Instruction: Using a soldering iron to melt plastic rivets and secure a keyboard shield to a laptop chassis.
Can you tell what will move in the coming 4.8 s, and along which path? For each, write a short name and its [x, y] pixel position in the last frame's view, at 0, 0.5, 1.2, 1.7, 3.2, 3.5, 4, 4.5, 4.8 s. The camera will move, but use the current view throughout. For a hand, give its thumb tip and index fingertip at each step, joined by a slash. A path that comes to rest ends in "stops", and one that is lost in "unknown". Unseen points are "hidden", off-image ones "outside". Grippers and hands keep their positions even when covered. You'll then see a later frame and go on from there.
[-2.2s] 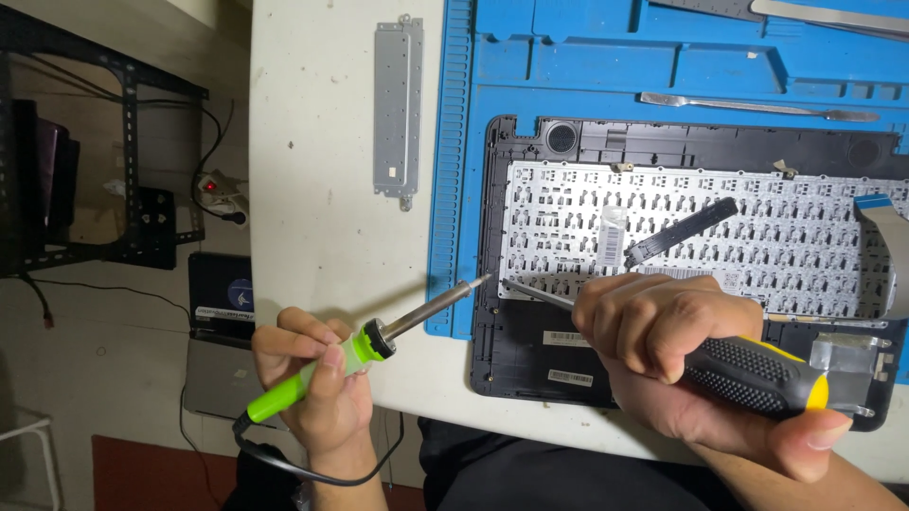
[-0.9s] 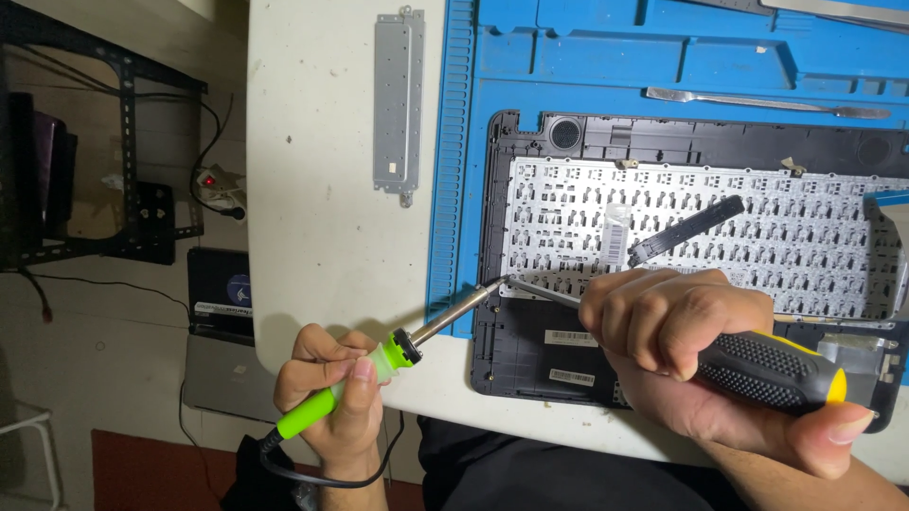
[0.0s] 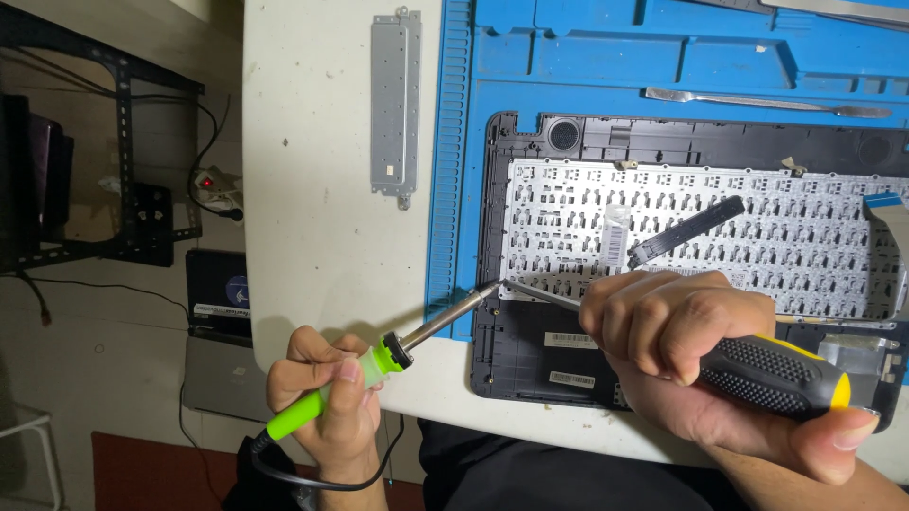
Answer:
green soldering iron: [381, 358] [379, 344] [383, 342] [380, 345] [373, 279] [376, 279] [376, 276] [380, 281] [381, 282]
black and yellow screwdriver: [717, 362] [720, 360] [724, 360] [722, 357] [725, 343] stops
left hand: [347, 366]/[333, 386] [344, 336]/[331, 370] [351, 333]/[334, 372] [348, 335]/[328, 375] [339, 247]/[303, 269] [342, 244]/[306, 268] [343, 244]/[302, 269] [347, 249]/[309, 276] [345, 251]/[307, 280]
right hand: [858, 436]/[678, 376] [864, 437]/[679, 377] [879, 440]/[681, 376] [869, 425]/[679, 376] [869, 399]/[687, 368] [859, 412]/[684, 369] [878, 414]/[686, 369] [870, 410]/[683, 369] [879, 425]/[686, 366]

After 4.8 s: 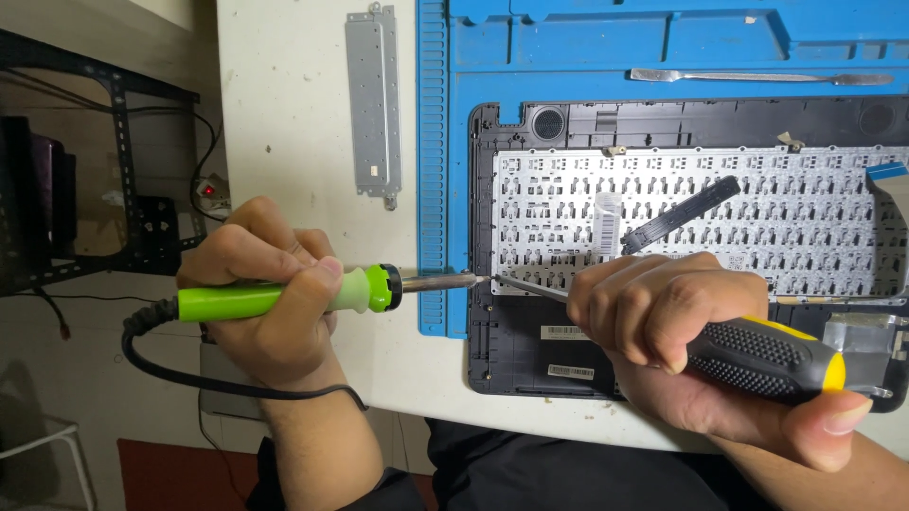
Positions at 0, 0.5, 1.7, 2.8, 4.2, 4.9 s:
green soldering iron: [365, 288] [369, 295] [363, 294] [360, 377] [361, 368] [340, 346]
black and yellow screwdriver: [706, 346] [704, 345] [706, 339] [753, 352] [723, 352] [737, 349]
left hand: [327, 259]/[288, 291] [334, 268]/[298, 299] [330, 267]/[291, 297] [347, 403]/[302, 411] [348, 390]/[310, 403] [293, 344]/[271, 370]
right hand: [856, 431]/[674, 362] [843, 415]/[669, 365] [836, 396]/[673, 366] outside/[695, 370] [906, 441]/[685, 371] outside/[695, 364]

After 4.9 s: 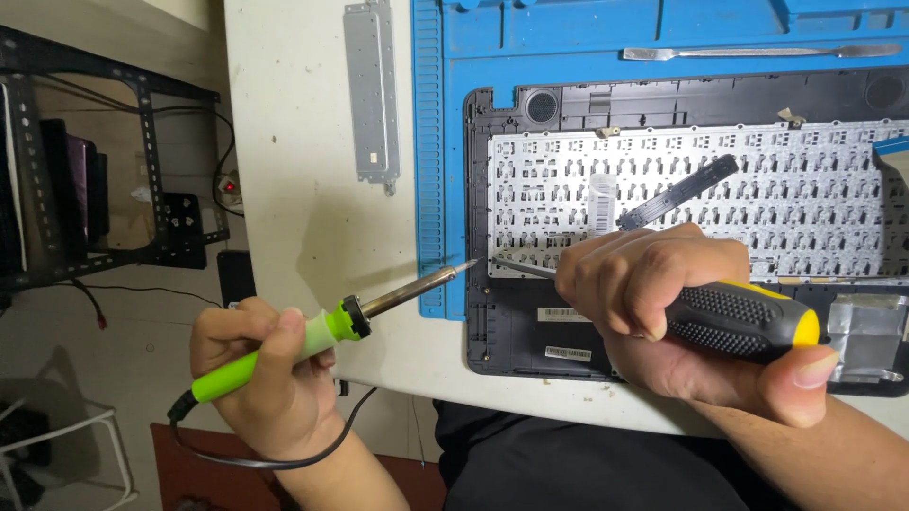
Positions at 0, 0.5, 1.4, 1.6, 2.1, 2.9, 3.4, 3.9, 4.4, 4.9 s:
green soldering iron: [335, 324] [359, 335] [364, 330] [363, 330] [360, 333] [354, 314] stops
black and yellow screwdriver: [685, 311] [679, 308] [678, 308] [676, 309] [676, 310] [686, 290] [704, 275] [707, 277] [702, 295] [703, 293]
left hand: [290, 321]/[270, 344] [319, 330]/[292, 366] [325, 329]/[302, 363] [327, 326]/[300, 361] [319, 330]/[296, 365] [310, 308]/[281, 337] stops
right hand: [818, 364]/[659, 333] [806, 360]/[656, 333] [802, 357]/[652, 332] [801, 358]/[652, 330] [797, 359]/[654, 332] [812, 319]/[661, 321] [848, 299]/[674, 302] [862, 306]/[674, 300] [844, 335]/[671, 322] [848, 333]/[673, 323]

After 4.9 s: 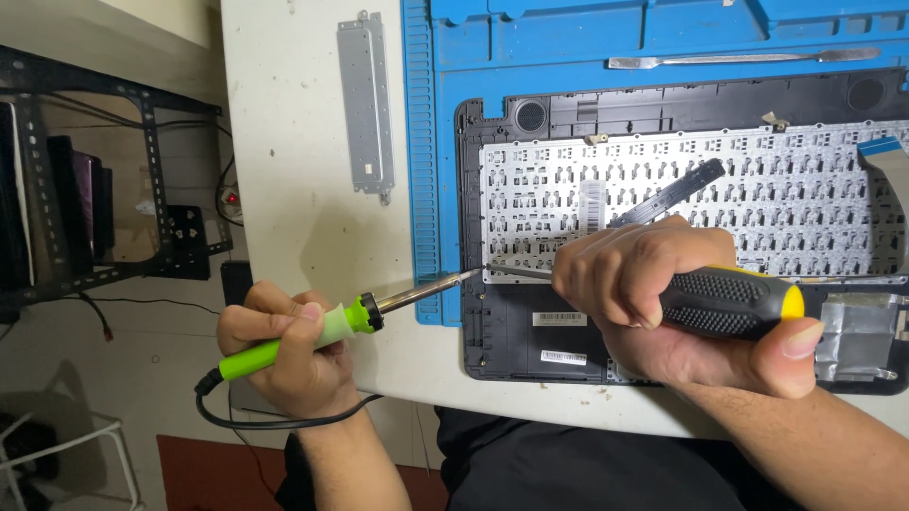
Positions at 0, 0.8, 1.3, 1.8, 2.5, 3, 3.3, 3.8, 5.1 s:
green soldering iron: [351, 318] [348, 317] [340, 316] [310, 317] [310, 319] [311, 318] [311, 318] [310, 318] [303, 317]
left hand: [310, 312]/[280, 344] [306, 312]/[277, 342] [298, 308]/[272, 338] [268, 314]/[248, 350] [271, 315]/[252, 352] [271, 317]/[250, 351] [269, 316]/[251, 350] stops
right hand: [799, 333]/[654, 325] [800, 327]/[650, 322] [804, 333]/[652, 323] [822, 344]/[653, 327] [827, 351]/[652, 326] [823, 348]/[653, 325] [818, 340]/[651, 327] [811, 340]/[651, 324] [834, 332]/[659, 311]

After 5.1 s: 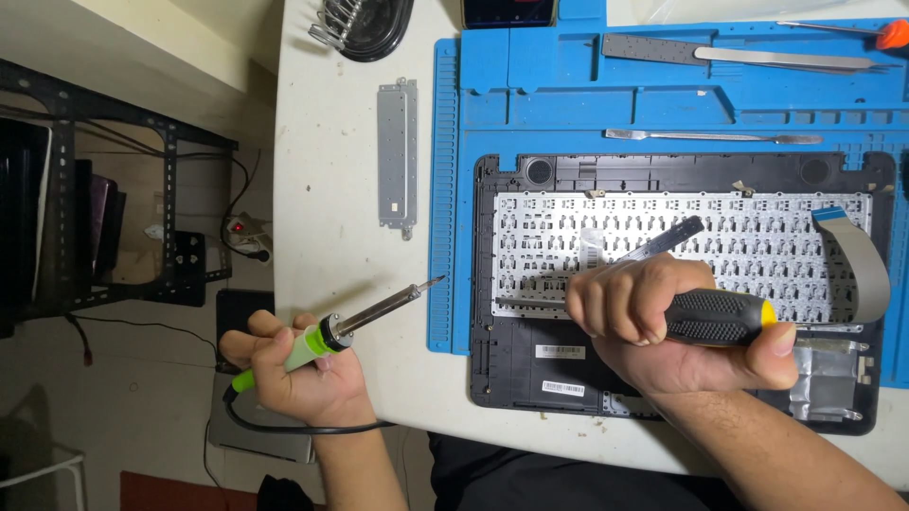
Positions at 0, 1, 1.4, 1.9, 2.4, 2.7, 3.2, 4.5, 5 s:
green soldering iron: [322, 336] [336, 340] [333, 339] [332, 341] [336, 343] [335, 344] [369, 347] [370, 338] [370, 339]
black and yellow screwdriver: [676, 312] [736, 369] [723, 367] [671, 333] [661, 349] [667, 338] [672, 332] stops
left hand: [287, 334]/[266, 366] [296, 338]/[271, 362] [294, 339]/[270, 363] [293, 341]/[271, 365] [298, 339]/[273, 365] [298, 338]/[274, 367] [331, 336]/[307, 360] [335, 327]/[307, 350] [334, 327]/[306, 350]
right hand: [786, 341]/[653, 333] [679, 369]/[685, 372] [760, 402]/[702, 395] [678, 346]/[651, 364] [641, 361]/[643, 373] [647, 342]/[646, 363] [644, 331]/[646, 354] stops

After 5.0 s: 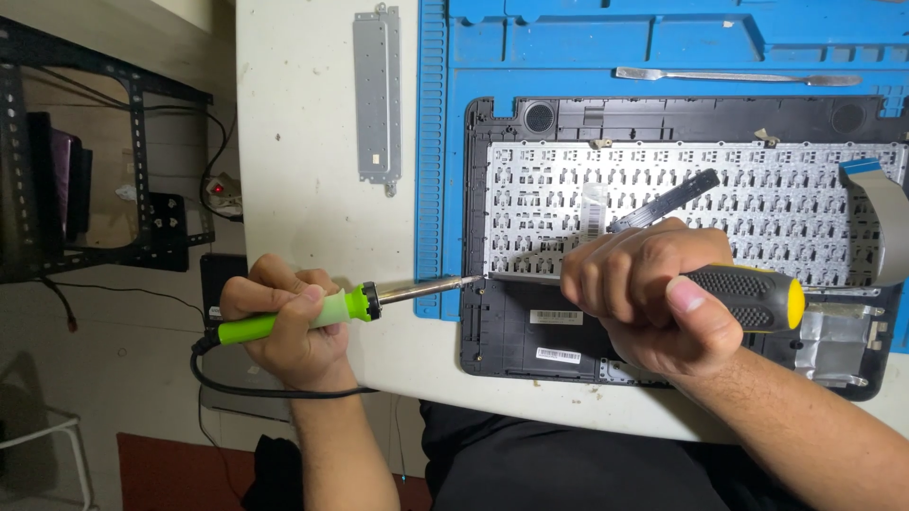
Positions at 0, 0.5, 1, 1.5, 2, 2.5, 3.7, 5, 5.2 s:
green soldering iron: [352, 304] [349, 304] [350, 303] [352, 303] [342, 305] [351, 301] [345, 307] [312, 307] [314, 307]
black and yellow screwdriver: [693, 291] [694, 290] [694, 289] [686, 301] [684, 316] [684, 325] [681, 318] [572, 304] [569, 307]
left hand: [312, 291]/[282, 317] [308, 292]/[278, 319] [307, 291]/[280, 319] [311, 292]/[282, 317] [300, 293]/[268, 321] [316, 292]/[275, 319] [310, 296]/[273, 324] [261, 298]/[231, 330] [262, 299]/[233, 330]
right hand: [663, 292]/[660, 319] [665, 288]/[662, 318] [663, 287]/[662, 317] [653, 297]/[651, 324] [654, 306]/[645, 331] [656, 317]/[644, 350] [659, 314]/[646, 347] [499, 288]/[540, 312] [495, 286]/[541, 316]

